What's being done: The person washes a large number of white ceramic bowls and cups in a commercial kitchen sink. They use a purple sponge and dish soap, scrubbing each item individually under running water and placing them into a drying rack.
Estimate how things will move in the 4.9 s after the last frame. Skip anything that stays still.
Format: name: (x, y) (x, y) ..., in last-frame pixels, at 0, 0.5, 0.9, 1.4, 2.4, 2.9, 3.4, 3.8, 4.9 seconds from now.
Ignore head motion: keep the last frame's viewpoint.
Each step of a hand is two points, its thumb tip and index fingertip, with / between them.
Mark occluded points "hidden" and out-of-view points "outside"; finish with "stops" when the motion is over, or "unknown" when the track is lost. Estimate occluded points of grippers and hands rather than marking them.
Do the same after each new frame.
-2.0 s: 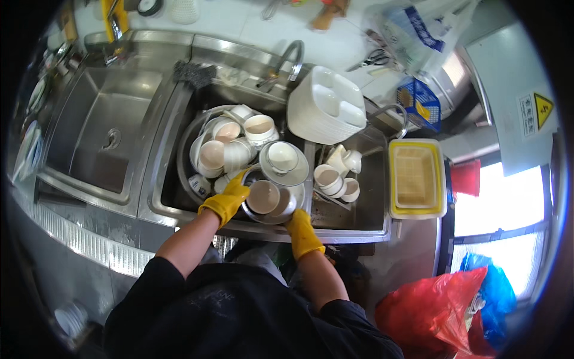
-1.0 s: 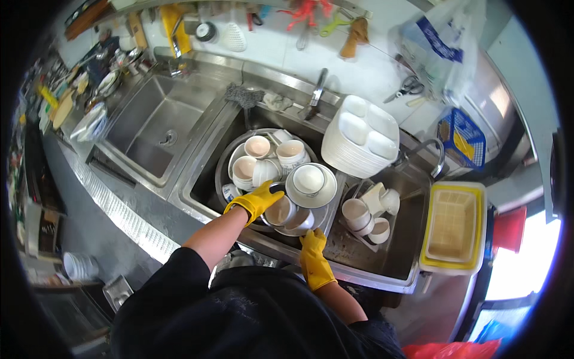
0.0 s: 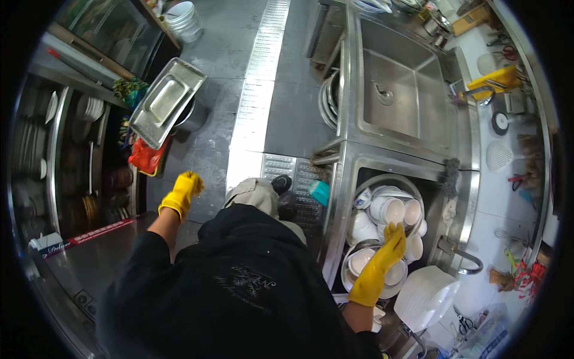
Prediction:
teal dish soap bottle: (320, 192) (320, 192) (320, 192) (307, 188) (384, 179) (387, 185) (377, 173) (383, 180) (404, 188)
left hand: (196, 174)/(199, 178) (169, 181)/(170, 178) (136, 201)/(137, 201) (160, 174)/(160, 174) (366, 164)/(397, 148) (386, 179)/(411, 173) (371, 162)/(397, 156) (382, 168)/(406, 161) (399, 200)/(420, 203)
right hand: (399, 231)/(398, 224) (306, 190)/(308, 187) (334, 209)/(329, 208) (313, 193)/(307, 195) (382, 166)/(375, 154) (398, 235)/(397, 230) (446, 234)/(444, 232) (434, 229)/(446, 230) (421, 229)/(412, 231)

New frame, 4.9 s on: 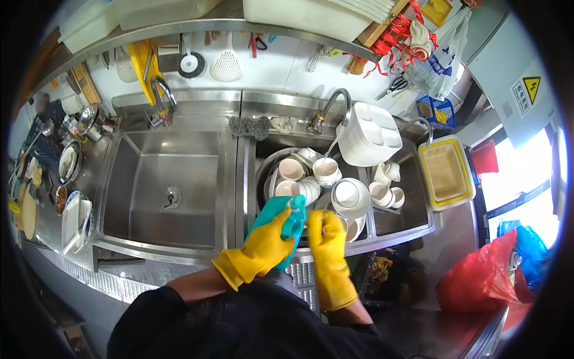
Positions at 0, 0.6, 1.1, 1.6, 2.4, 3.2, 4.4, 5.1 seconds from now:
teal dish soap bottle: (277, 230) (306, 235) (302, 226) (289, 232) (287, 241) (283, 239) (292, 238) (327, 224)
steel basin holding white bowls: (350, 226) (350, 226) (350, 226) (330, 222) (336, 218) stops
white dish with small bowl on top: (350, 197) (350, 197) (350, 197) (342, 197) (352, 200) (352, 200) (320, 171) (328, 171)
stack of white bowls: (326, 171) (326, 171) (326, 171) (326, 171) (316, 159) (351, 170) hidden hidden
left hand: (290, 240)/(290, 210) (331, 246)/(327, 217) (327, 231)/(320, 205) (300, 237)/(293, 210) (303, 249)/(284, 223) (295, 248)/(285, 220) (303, 249)/(293, 220) (355, 228)/(341, 204)
right hand: (315, 211)/(315, 215) (333, 213)/(337, 218) (362, 200)/(358, 201) (346, 187)/(354, 183) (313, 172)/(311, 170) (291, 211)/(291, 209) (328, 179)/(327, 180) (348, 196)/(354, 199)

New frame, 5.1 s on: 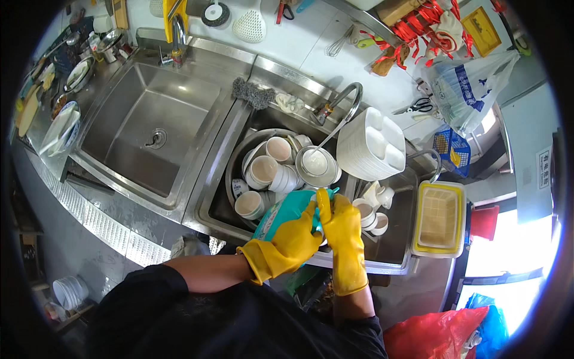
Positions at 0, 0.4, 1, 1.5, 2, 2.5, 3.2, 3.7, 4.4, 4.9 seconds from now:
teal dish soap bottle: (289, 218) (291, 230) (291, 224) (286, 222) (286, 220) (286, 221) (286, 226) (284, 225) stops
left hand: (316, 235)/(313, 203) (335, 244)/(325, 212) (338, 235)/(334, 208) (336, 231)/(328, 202) (337, 220)/(326, 192) (338, 227)/(331, 198) (333, 231)/(329, 200) (294, 241)/(297, 207) (292, 232)/(288, 196) (301, 224)/(298, 190)
right hand: (322, 196)/(330, 203) (336, 204)/(347, 206) (340, 185)/(355, 195) (335, 183)/(349, 196) (333, 179)/(349, 189) (340, 186)/(351, 196) (329, 185)/(342, 204) (331, 196)/(329, 196) (322, 177)/(320, 176) (332, 180)/(330, 180)

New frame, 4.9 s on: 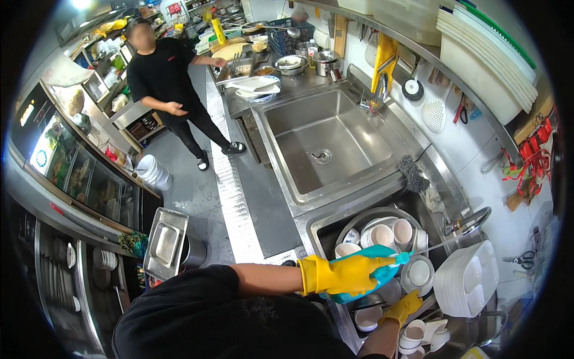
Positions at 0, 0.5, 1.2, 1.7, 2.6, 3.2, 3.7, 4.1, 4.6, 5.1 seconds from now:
teal dish soap bottle: (366, 272) (372, 289) (361, 296) (362, 290) stops
left hand: (374, 284)/(396, 259) (379, 310)/(401, 289) (397, 316)/(403, 309) (395, 318)/(391, 320) (391, 320)/(385, 321) (392, 319)/(385, 321) (387, 322)/(377, 322) (388, 323)/(380, 323) (387, 324)/(377, 326) (389, 322)/(383, 322)
right hand: (418, 291)/(417, 291) (421, 299)/(413, 304) (422, 292)/(420, 306) (420, 291)/(418, 308) (415, 286)/(415, 303) (416, 298)/(419, 313) (416, 295)/(411, 318) (418, 297)/(414, 315) (415, 298)/(411, 317) (416, 292)/(408, 312)

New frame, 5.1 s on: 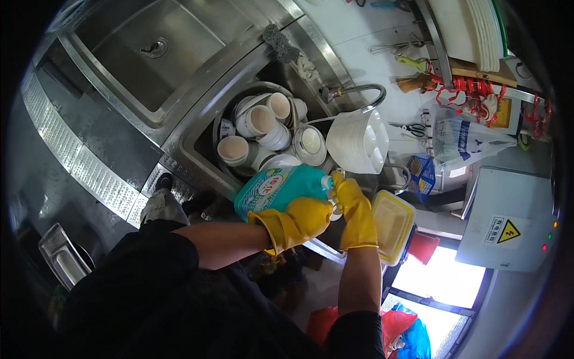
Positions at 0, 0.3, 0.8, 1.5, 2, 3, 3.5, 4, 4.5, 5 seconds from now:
teal dish soap bottle: (280, 191) (281, 195) (281, 191) (284, 201) (291, 216) (271, 236) (273, 222) (251, 243) (239, 240) (115, 266)
left hand: (331, 213)/(325, 216) (333, 218)/(328, 220) (333, 215)/(325, 218) (331, 213)/(326, 214) (328, 222)/(327, 221) (310, 239)/(309, 238) (318, 234)/(314, 234) (293, 248)/(289, 250) (283, 248)/(280, 246) (124, 247)/(128, 243)
right hand: (333, 174)/(331, 192) (337, 177)/(335, 194) (336, 177)/(337, 195) (332, 175)/(336, 185) (327, 176)/(336, 186) (318, 199)/(321, 184) (330, 192)/(335, 204) (302, 216)/(315, 218) (320, 203)/(306, 216) (282, 219)/(271, 216)

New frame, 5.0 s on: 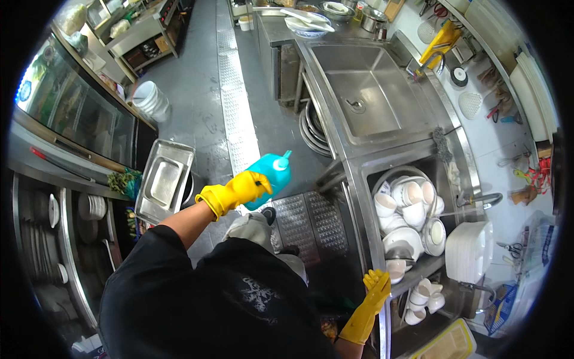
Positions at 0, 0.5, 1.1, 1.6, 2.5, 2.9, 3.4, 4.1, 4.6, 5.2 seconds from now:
teal dish soap bottle: (266, 179) (251, 149) (305, 157) (316, 163) (316, 163) (316, 163) (316, 163) hidden hidden hidden
left hand: (266, 191)/(271, 192) (254, 167)/(253, 169) (313, 172)/(312, 173) (255, 160)/(255, 160) (215, 194)/(215, 192) (208, 192)/(207, 191) (189, 159)/(190, 161) (190, 140)/(191, 145) (192, 142)/(193, 146) (176, 93)/(176, 98)
right hand: (388, 275)/(378, 271) (384, 236)/(390, 236) (381, 225)/(380, 226) (375, 215)/(371, 220) (388, 185)/(382, 191) (351, 119)/(344, 132) (324, 147)/(327, 152) (259, 64)/(261, 66) (266, 70)/(270, 73) (248, 49)/(249, 52)

